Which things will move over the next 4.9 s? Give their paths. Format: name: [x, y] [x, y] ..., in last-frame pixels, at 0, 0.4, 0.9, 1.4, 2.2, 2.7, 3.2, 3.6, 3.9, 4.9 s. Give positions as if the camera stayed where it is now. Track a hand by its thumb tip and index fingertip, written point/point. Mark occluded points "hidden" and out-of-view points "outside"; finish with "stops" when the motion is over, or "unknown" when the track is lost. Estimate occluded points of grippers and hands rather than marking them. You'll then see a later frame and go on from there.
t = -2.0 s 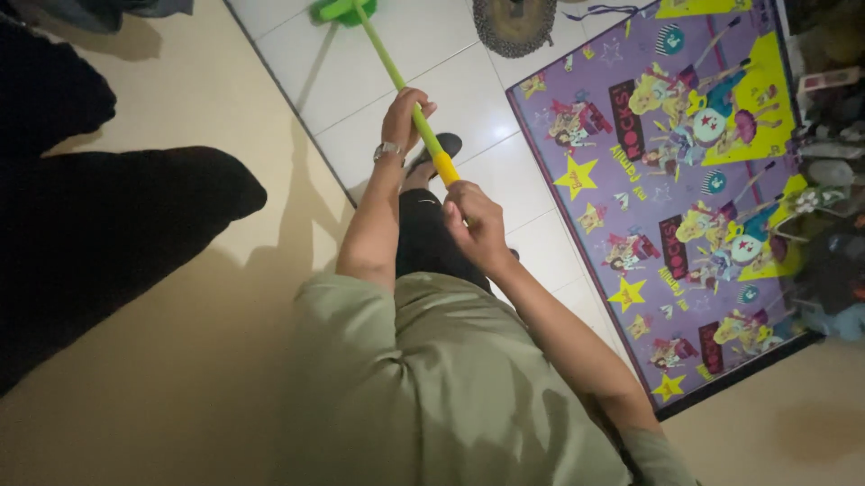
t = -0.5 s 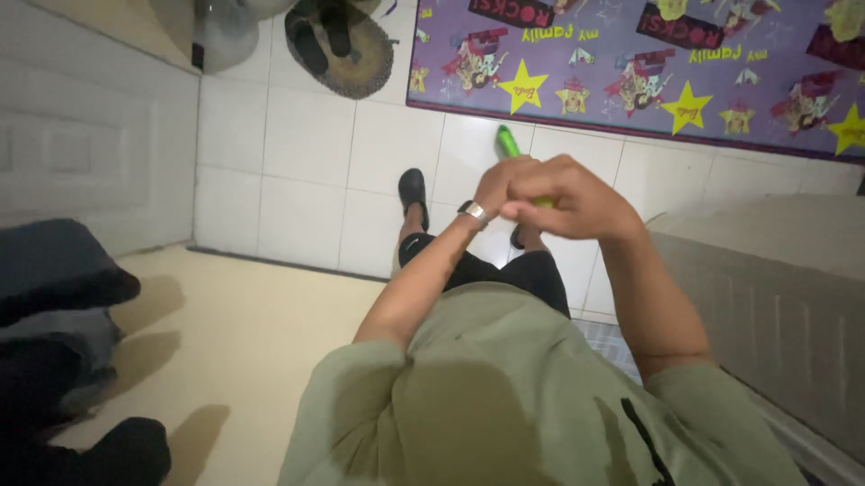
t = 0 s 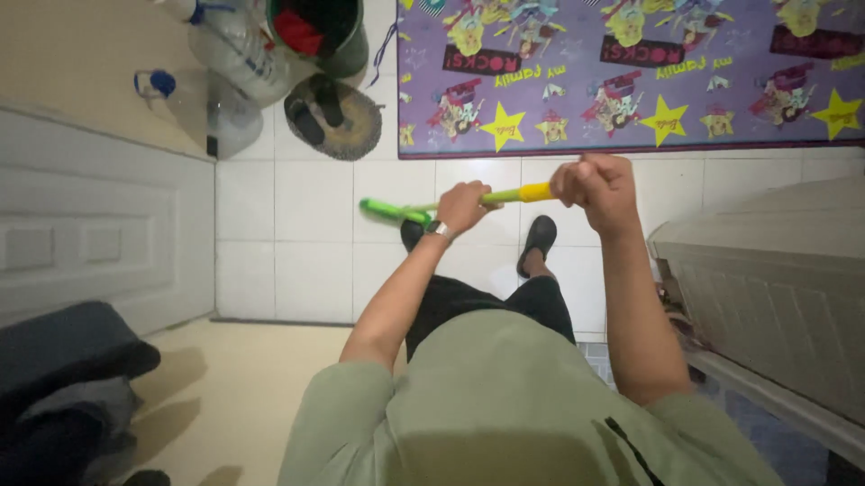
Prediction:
green broom with yellow grip: [489, 198] [480, 178] [575, 126] [509, 102] [377, 174] [519, 133] [633, 99] [579, 105] [555, 99] [540, 106]
left hand: [501, 204]/[485, 201] [525, 196]/[528, 188] [592, 175]/[592, 170] [528, 139]/[525, 139] [463, 189]/[446, 176] [602, 190]/[582, 170] [624, 132]/[623, 128] [581, 135]/[577, 129] [561, 129]/[557, 122] [560, 140]/[558, 132]
right hand: [578, 168]/[586, 196] [686, 173]/[665, 208] [564, 179]/[586, 189] [457, 117]/[478, 133] [564, 129]/[556, 157] [788, 141]/[758, 182] [575, 74]/[596, 95] [560, 62]/[588, 81] [541, 60]/[567, 78] [517, 112]/[534, 126]

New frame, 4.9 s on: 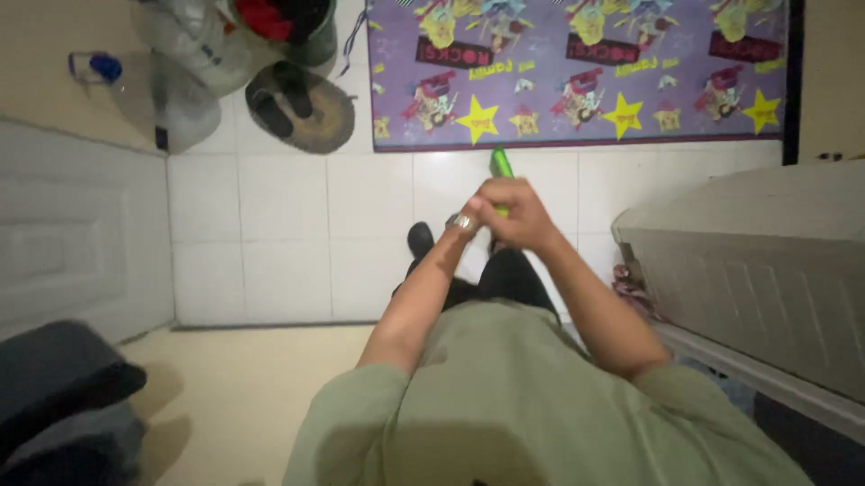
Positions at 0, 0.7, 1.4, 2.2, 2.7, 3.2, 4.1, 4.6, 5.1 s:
green broom with yellow grip: [503, 175] [486, 189] [479, 201] [419, 227] [385, 186] [380, 166] [345, 180] [369, 192] [374, 196]
left hand: [522, 199]/[520, 190] [540, 211]/[531, 201] [526, 221]/[522, 214] [341, 270]/[338, 265] [364, 351]/[364, 344] [366, 346]/[367, 342] [345, 332]/[351, 325] [358, 332]/[362, 327] [389, 347]/[391, 344]
right hand: [476, 199]/[492, 209] [539, 212]/[553, 241] [473, 220]/[494, 246] [528, 266]/[503, 263] [468, 226]/[470, 252] [379, 250]/[413, 258] [375, 233]/[405, 245] [425, 217]/[435, 225] [393, 228]/[405, 237]

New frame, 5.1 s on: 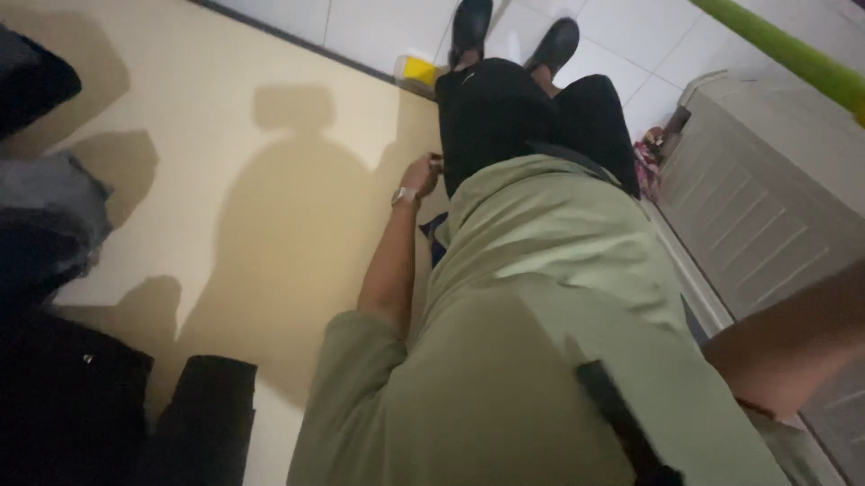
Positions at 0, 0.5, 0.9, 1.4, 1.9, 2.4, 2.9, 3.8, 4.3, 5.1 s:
green broom with yellow grip: [770, 43] [778, 39] outside [803, 78] [703, 20] [571, 5] outside [702, 64] [641, 2] [826, 118]
left hand: [439, 167]/[438, 160] [655, 72]/outside [849, 116]/[852, 95] [742, 59]/[715, 52] outside/[629, 3] [581, 9]/[562, 14] [785, 173]/[808, 146] [751, 89]/[737, 85] [794, 165]/[733, 74] outside
right hand: [843, 182]/[778, 167] outside outside outside outside outside outside [656, 63]/[688, 19] outside [706, 78]/[702, 54]

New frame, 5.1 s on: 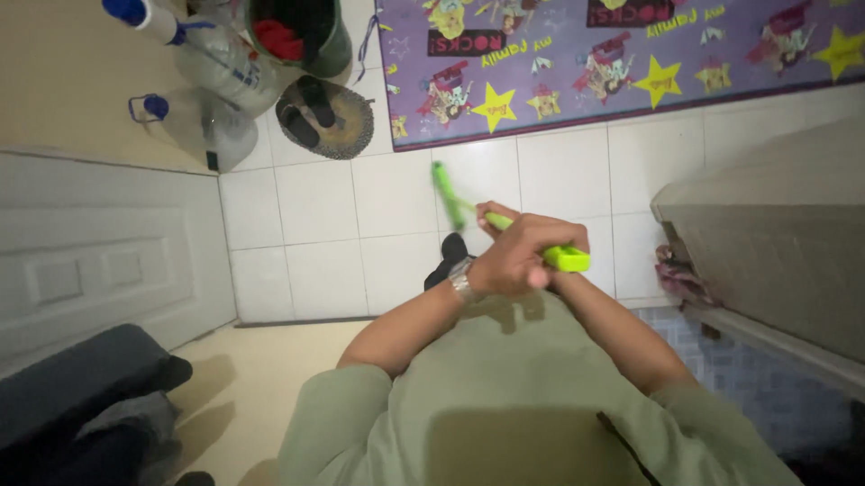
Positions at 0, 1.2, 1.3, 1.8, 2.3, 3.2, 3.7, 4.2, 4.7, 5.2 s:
green broom with yellow grip: [495, 220] [478, 209] [470, 208] [429, 226] [530, 194] [462, 192] [453, 214] [559, 195] [603, 198] [542, 204]
left hand: [544, 284]/[573, 253] [467, 223]/[492, 228] [473, 224]/[490, 223] [567, 246]/[546, 233] [507, 234]/[517, 241] [510, 204]/[496, 208] [605, 224]/[567, 220] [648, 251]/[615, 239] [606, 214]/[583, 228] [515, 211]/[498, 231]
right hand: [484, 225]/[477, 217] [459, 232]/[467, 228] [453, 228]/[454, 223] [453, 250]/[423, 233] [514, 215]/[517, 200] [483, 195]/[465, 193] [465, 221]/[447, 213] [554, 207]/[537, 191] [587, 207]/[585, 198] [523, 212]/[524, 206]

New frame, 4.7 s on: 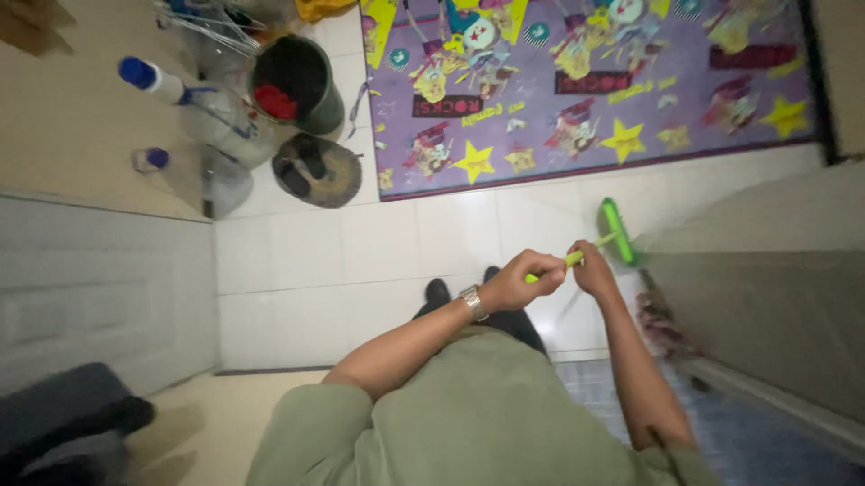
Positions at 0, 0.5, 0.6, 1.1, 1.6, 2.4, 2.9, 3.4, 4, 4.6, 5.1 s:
green broom with yellow grip: [578, 255] [514, 261] [498, 260] [435, 254] [552, 261] [570, 224] [473, 250] [485, 259] [651, 269] [669, 235] [588, 246]
left hand: [564, 276]/[548, 288] [460, 276]/[456, 292] [435, 284]/[436, 297] [423, 278]/[425, 283] [710, 309]/[667, 301] [544, 253]/[528, 269] [359, 254]/[363, 279] [551, 270]/[531, 277] [846, 332]/[787, 322] [681, 250]/[661, 267] [589, 233]/[572, 268]
right hand: [574, 261]/[571, 252] [508, 265]/[508, 259] [490, 267]/[490, 261] [439, 263]/[441, 257] [526, 275]/[525, 270] [560, 232]/[559, 225] [469, 259]/[468, 254] [472, 279]/[468, 271] [628, 255]/[612, 258] [632, 238]/[633, 235] [549, 250]/[551, 246]

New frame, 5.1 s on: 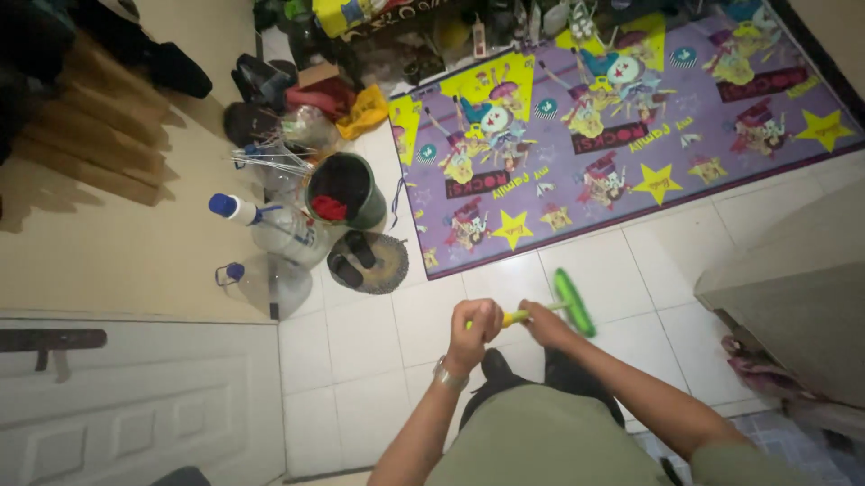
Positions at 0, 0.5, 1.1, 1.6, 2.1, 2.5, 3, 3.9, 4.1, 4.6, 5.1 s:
green broom with yellow grip: [531, 312] [477, 318] [519, 326] [602, 281] [574, 295] [513, 308] [503, 334] [612, 302] [583, 310] [498, 311] [529, 327]
left hand: [486, 301]/[485, 333] [535, 296]/[520, 311] [612, 355]/[598, 355] [551, 287]/[543, 313] [505, 295]/[507, 324] [545, 293]/[537, 309] [603, 334]/[577, 341] [549, 316]/[549, 341] [522, 317]/[522, 340] [480, 308]/[482, 337] [651, 316]/[623, 325]
right hand: [519, 319]/[521, 314] [484, 320]/[481, 321] [519, 333]/[513, 331] [591, 287]/[591, 282] [552, 305]/[554, 301] [510, 324]/[505, 313] [498, 343]/[499, 340] [598, 310]/[596, 307] [571, 317]/[570, 312] [494, 320]/[493, 310] [514, 336]/[511, 333]

